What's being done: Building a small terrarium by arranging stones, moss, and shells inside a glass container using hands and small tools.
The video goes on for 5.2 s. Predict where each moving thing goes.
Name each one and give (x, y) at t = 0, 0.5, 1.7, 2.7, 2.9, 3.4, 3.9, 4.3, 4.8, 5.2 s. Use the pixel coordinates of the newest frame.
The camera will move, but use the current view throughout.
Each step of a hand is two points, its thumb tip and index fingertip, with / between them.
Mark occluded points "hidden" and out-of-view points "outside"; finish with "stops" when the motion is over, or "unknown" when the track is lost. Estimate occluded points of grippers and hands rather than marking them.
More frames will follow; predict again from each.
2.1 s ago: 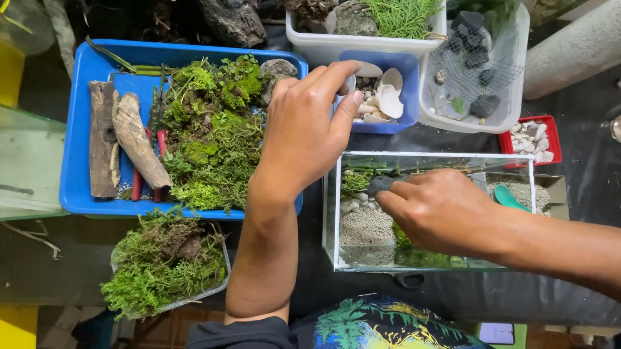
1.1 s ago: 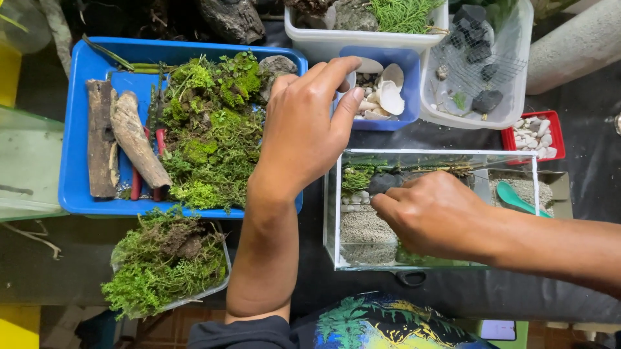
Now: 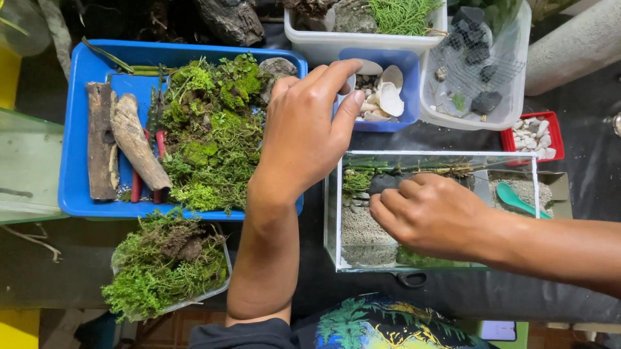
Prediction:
right hand: (390, 204)/(388, 204) (373, 209)/(390, 222) (370, 220)/(384, 218) (394, 213)/(382, 213) (382, 208)/(376, 213) (401, 210)/(392, 214) (380, 226)/(382, 223) (379, 223)/(387, 224) (387, 207)/(388, 216) (395, 203)/(385, 211)

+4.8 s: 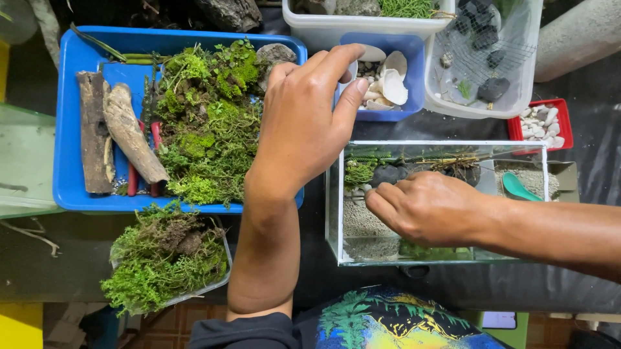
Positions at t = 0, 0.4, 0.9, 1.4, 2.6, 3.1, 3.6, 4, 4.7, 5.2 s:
metal tweezers: hidden hidden hidden hidden (410, 184) (412, 184) (416, 184) (580, 190) (560, 181) (561, 179)
left hand: (362, 81)/(364, 54) (362, 80)/(364, 54) (363, 81)/(367, 53) (364, 80)/(365, 54) (368, 84)/(370, 55) (369, 86)/(371, 56) (371, 86)/(372, 60) (372, 71)/(381, 47) (435, 105)/(428, 107) (427, 117)/(422, 110)
right hand: (389, 199)/(390, 208) (397, 195)/(388, 203) (405, 201)/(395, 204) (397, 198)/(395, 208) (451, 198)/(448, 210) (458, 197)/(448, 202) (460, 196)/(455, 205) (588, 201)/(576, 181) (556, 192)/(558, 185) (557, 195)/(560, 183)

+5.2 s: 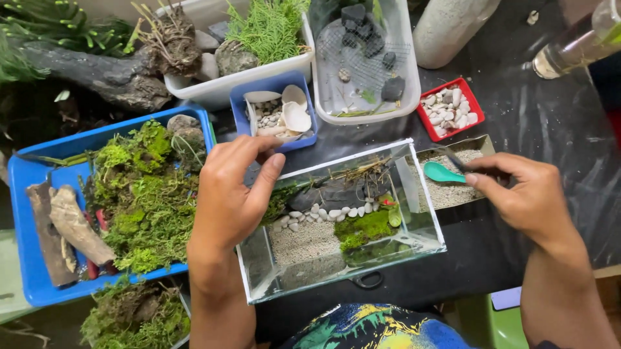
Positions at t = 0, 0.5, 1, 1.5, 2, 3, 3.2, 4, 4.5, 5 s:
green plastic spoon: (448, 175) (448, 175) (448, 175) (465, 164) (461, 172) (474, 172) (480, 172) (361, 227) (299, 241) (290, 238)
metal tweezers: (460, 164) (450, 179) (450, 189) stops
left hand: (280, 158)/(282, 150) (280, 160)/(282, 149) (282, 160)/(282, 147) (281, 162)/(280, 147) (283, 161)/(281, 148) (283, 161)/(281, 148) (284, 161)/(282, 147) (237, 169)/(259, 154) (233, 169)/(244, 151) (237, 170)/(245, 152)
right hand: (470, 177)/(470, 164) (462, 182)/(459, 175) (471, 180)/(474, 179) (501, 169)/(491, 161) (475, 181)/(470, 167) (481, 181)/(475, 167) (488, 182)/(483, 167) (394, 243)/(373, 214) (323, 243)/(332, 238) (322, 238)/(325, 237)

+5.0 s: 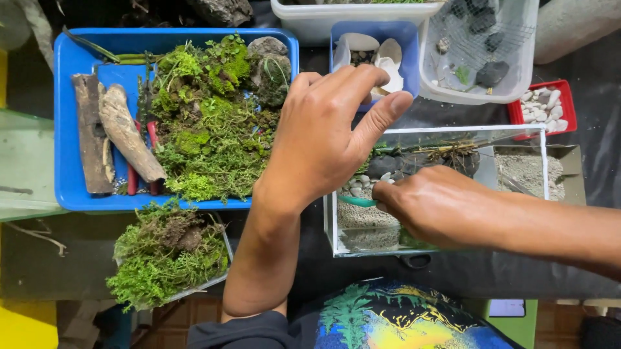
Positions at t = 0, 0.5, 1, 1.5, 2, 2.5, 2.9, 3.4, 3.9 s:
green plastic spoon: (363, 202) (355, 200) (348, 196) (415, 210) (596, 172) (563, 180) (534, 174) (547, 175) (552, 176)
right hand: (396, 208)/(403, 208) (369, 204)/(387, 198) (362, 203)/(378, 201) (442, 218)/(462, 213) (614, 191)/(610, 174) (591, 189)/(587, 184) (554, 185)/(557, 178) (566, 189)/(573, 180) (572, 191)/(574, 182)

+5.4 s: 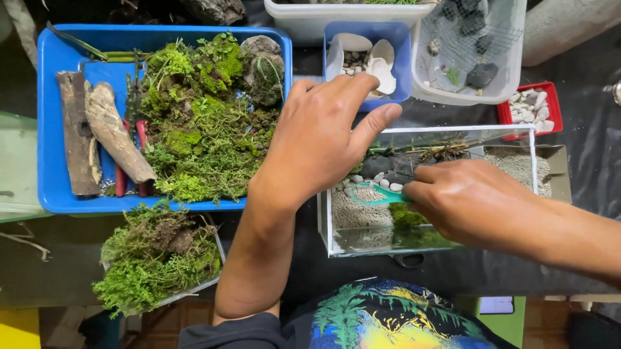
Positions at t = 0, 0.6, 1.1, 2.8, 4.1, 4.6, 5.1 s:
green plastic spoon: (386, 196) (375, 186) (374, 183) (573, 161) (522, 176) (541, 178) (598, 178)
left hand: (395, 112)/(371, 106) (396, 112)/(370, 107) (397, 114)/(374, 103) (389, 118)/(375, 93) stops
right hand: (420, 200)/(436, 206) (398, 193)/(416, 197) (414, 190)/(422, 193) (599, 183)/(596, 176) (537, 190)/(535, 173) (554, 191)/(557, 178) (600, 202)/(599, 180)

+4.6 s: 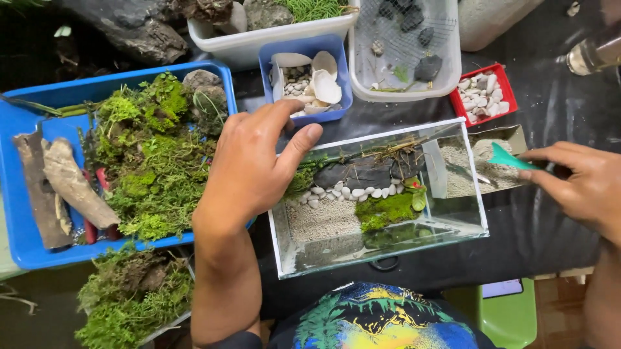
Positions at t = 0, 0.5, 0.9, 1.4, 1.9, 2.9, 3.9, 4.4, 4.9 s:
green plastic spoon: (506, 158) (571, 147) (416, 194) (350, 203) (349, 197) (352, 195) (351, 204) (353, 200) (347, 203)
right hand: (519, 169)/(521, 156) (577, 171)/(573, 148) (448, 211)/(430, 182) (387, 200)/(384, 204) (385, 199)/(384, 198) (394, 195)/(394, 198) (385, 207)/(391, 209) (380, 205)/(395, 205) (379, 206)/(391, 209)

